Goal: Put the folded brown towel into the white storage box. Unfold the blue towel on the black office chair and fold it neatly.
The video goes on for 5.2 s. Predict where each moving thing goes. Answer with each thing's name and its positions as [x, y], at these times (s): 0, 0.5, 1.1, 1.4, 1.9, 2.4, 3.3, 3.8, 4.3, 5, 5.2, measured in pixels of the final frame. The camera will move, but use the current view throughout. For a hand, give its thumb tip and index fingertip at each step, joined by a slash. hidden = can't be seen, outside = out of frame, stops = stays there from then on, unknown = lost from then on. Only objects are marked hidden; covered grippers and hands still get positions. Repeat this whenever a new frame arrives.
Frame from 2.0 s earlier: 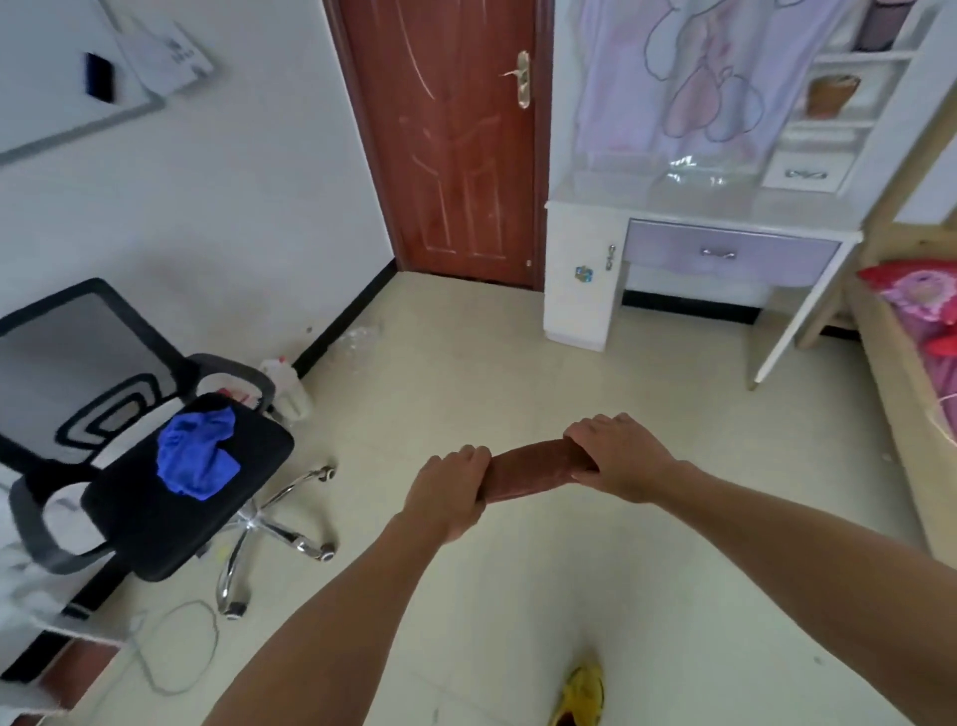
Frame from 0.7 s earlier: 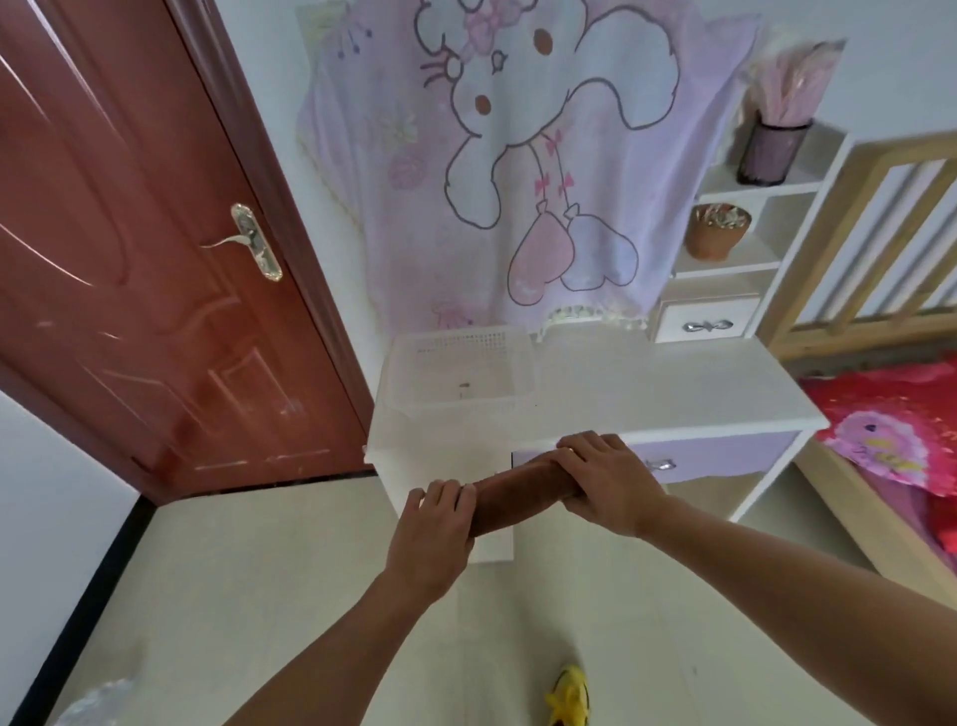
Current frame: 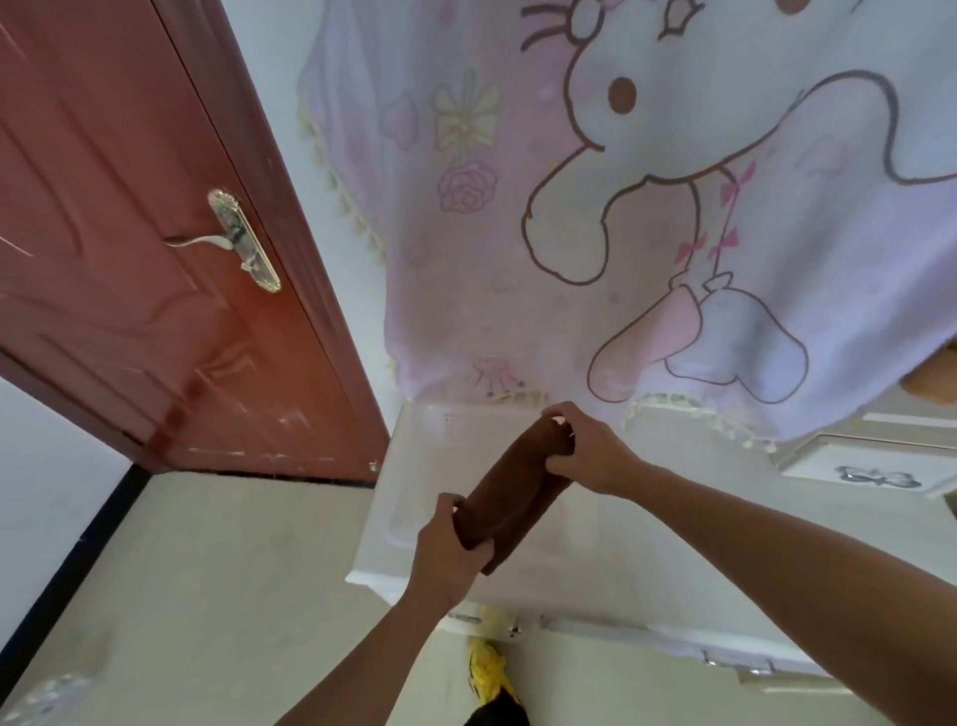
folded brown towel: [513, 489] [457, 474] [443, 468] [442, 473] [450, 471] [450, 471] hidden hidden hidden hidden hidden
left hand: [492, 544]/[471, 510] [447, 503]/[432, 480] [462, 508]/[450, 505] [467, 506]/[455, 506] [426, 543]/[412, 536] outside unknown
right hand: [548, 466]/[542, 419] [464, 440]/[449, 418] [471, 464]/[441, 448] [465, 466]/[449, 453] [472, 404]/[470, 410] outside unknown

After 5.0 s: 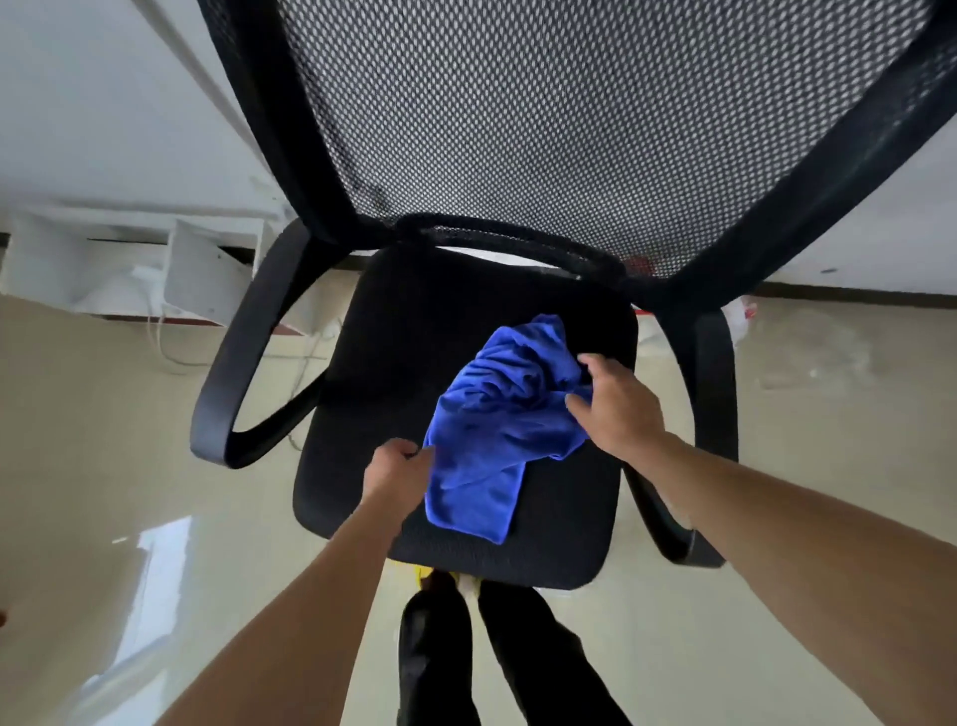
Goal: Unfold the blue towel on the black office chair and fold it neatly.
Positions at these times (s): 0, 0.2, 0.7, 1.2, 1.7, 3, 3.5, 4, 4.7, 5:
blue towel: [501, 419] [506, 424] [466, 433] [477, 443] [485, 443] [467, 427] [474, 416] [482, 415] [478, 400] [478, 401]
left hand: [430, 451]/[427, 466] [444, 424]/[449, 449] [368, 425]/[358, 422] [427, 406]/[415, 368] [436, 464]/[413, 455] [389, 378]/[416, 348] [397, 333]/[400, 345] [408, 337]/[437, 318] [383, 396]/[374, 400] [382, 462]/[379, 449]
right hand: [568, 392]/[583, 355] [535, 375]/[568, 341] [568, 470]/[577, 461] [546, 445]/[557, 433] [597, 426]/[596, 425] [575, 397]/[584, 394] [576, 380]/[597, 394] [574, 389]/[581, 389] [542, 436]/[547, 459] [510, 489]/[518, 511]

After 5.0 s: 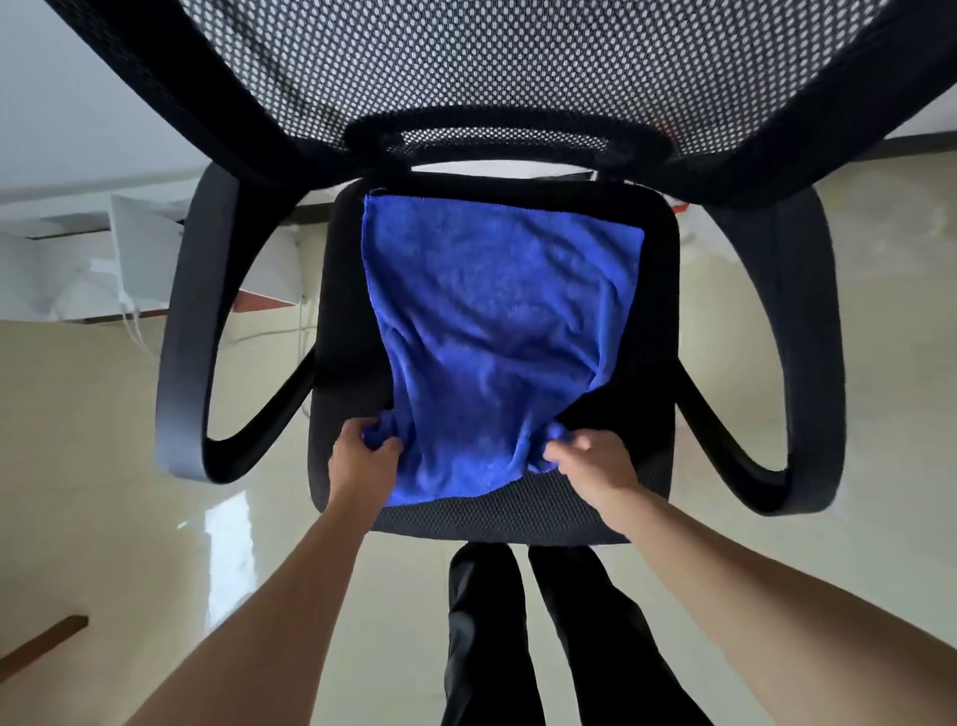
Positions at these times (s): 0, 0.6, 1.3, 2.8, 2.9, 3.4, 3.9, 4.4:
blue towel: [490, 347] [497, 351] [481, 381] [497, 389] [499, 384] [503, 365] [498, 373] [485, 377]
left hand: [389, 442]/[382, 428] [327, 417]/[329, 408] [407, 506]/[405, 505] [405, 262]/[375, 273] [416, 246]/[394, 256] [367, 250]/[346, 248] [385, 520]/[373, 520] [378, 415]/[382, 421]
right hand: [547, 451]/[559, 474] [658, 412]/[674, 386] [604, 449]/[602, 455] [612, 268]/[628, 284] [622, 253]/[630, 268] [640, 245]/[670, 230] [600, 502]/[633, 476] [624, 458]/[598, 468]

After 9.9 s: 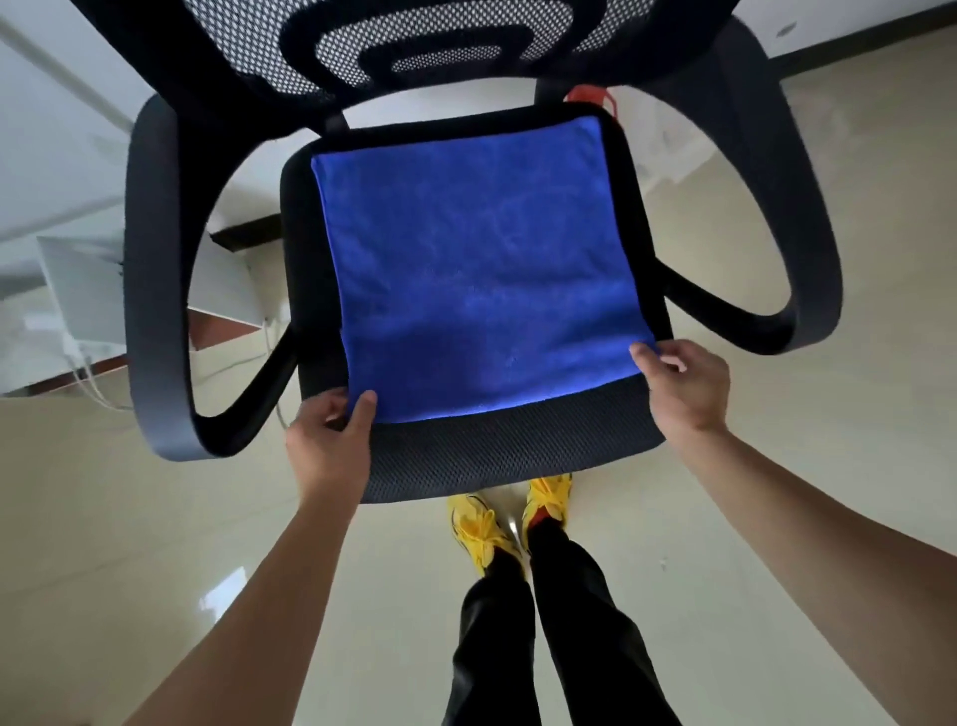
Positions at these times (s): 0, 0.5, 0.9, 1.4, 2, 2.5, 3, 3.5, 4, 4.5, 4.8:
blue towel: [478, 277] [484, 284] [489, 323] [483, 319] [490, 319] [487, 307] [490, 317] [495, 311] [482, 253] [481, 249] [476, 244]
left hand: [368, 392]/[359, 401] [357, 405]/[341, 413] [360, 457]/[343, 454] [436, 319]/[422, 284] [410, 232]/[371, 189] [429, 395]/[415, 359] [398, 462]/[377, 479] [366, 456]/[355, 457] [321, 226]/[334, 227] [320, 176]/[320, 167] [427, 250]/[418, 227]
right hand: [637, 343]/[643, 354] [665, 335]/[673, 342] [654, 397]/[663, 393] [505, 320]/[508, 286] [536, 208]/[555, 161] [594, 369]/[593, 336] [632, 417]/[655, 428] [664, 392]/[670, 396] [606, 171]/[606, 176] [594, 143]/[605, 142] [492, 233]/[478, 205]

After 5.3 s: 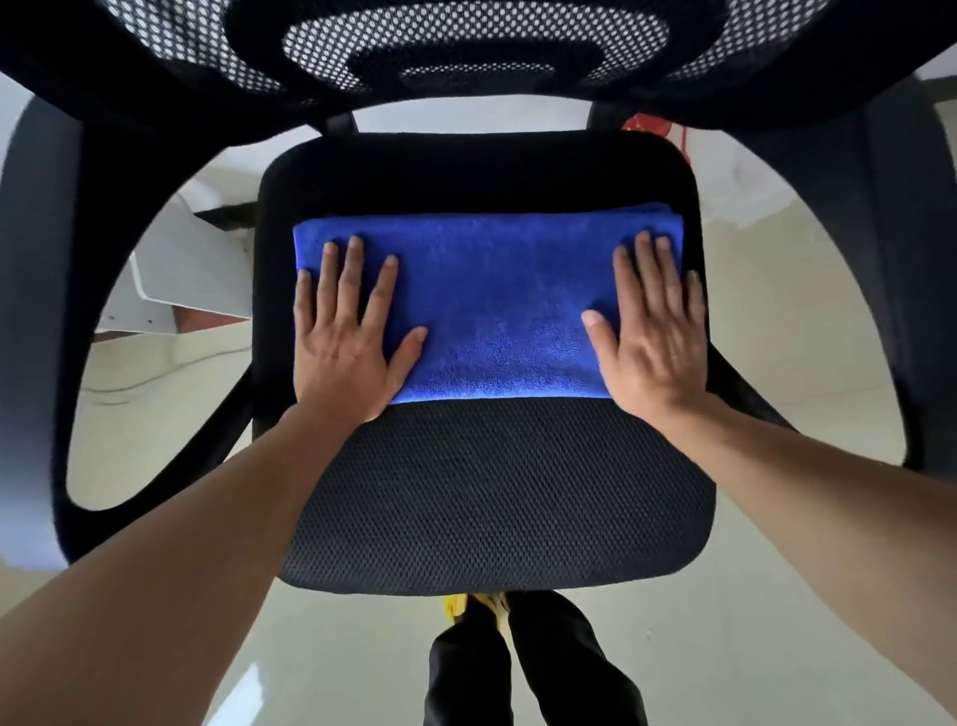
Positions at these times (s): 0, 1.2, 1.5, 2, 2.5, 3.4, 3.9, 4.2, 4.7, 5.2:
blue towel: [489, 307] [379, 312] [390, 302] [392, 305] [402, 308] [518, 382] [492, 406] [491, 413] [477, 421] [482, 415]
left hand: [418, 327]/[382, 260] [264, 435]/[258, 407] [245, 422]/[246, 398] [332, 308]/[339, 265] [340, 306]/[309, 258] [479, 379]/[502, 367] [464, 229]/[486, 338] [457, 349]/[464, 336] [416, 365]/[441, 301] [427, 374]/[448, 313]
right hand: [589, 314]/[626, 254] [342, 282]/[371, 244] [297, 330]/[339, 281] [389, 293]/[392, 236] [461, 292]/[501, 253] [570, 415]/[608, 371] [564, 481]/[546, 423] [566, 504]/[550, 444] [524, 519]/[502, 481] [592, 491]/[556, 427]

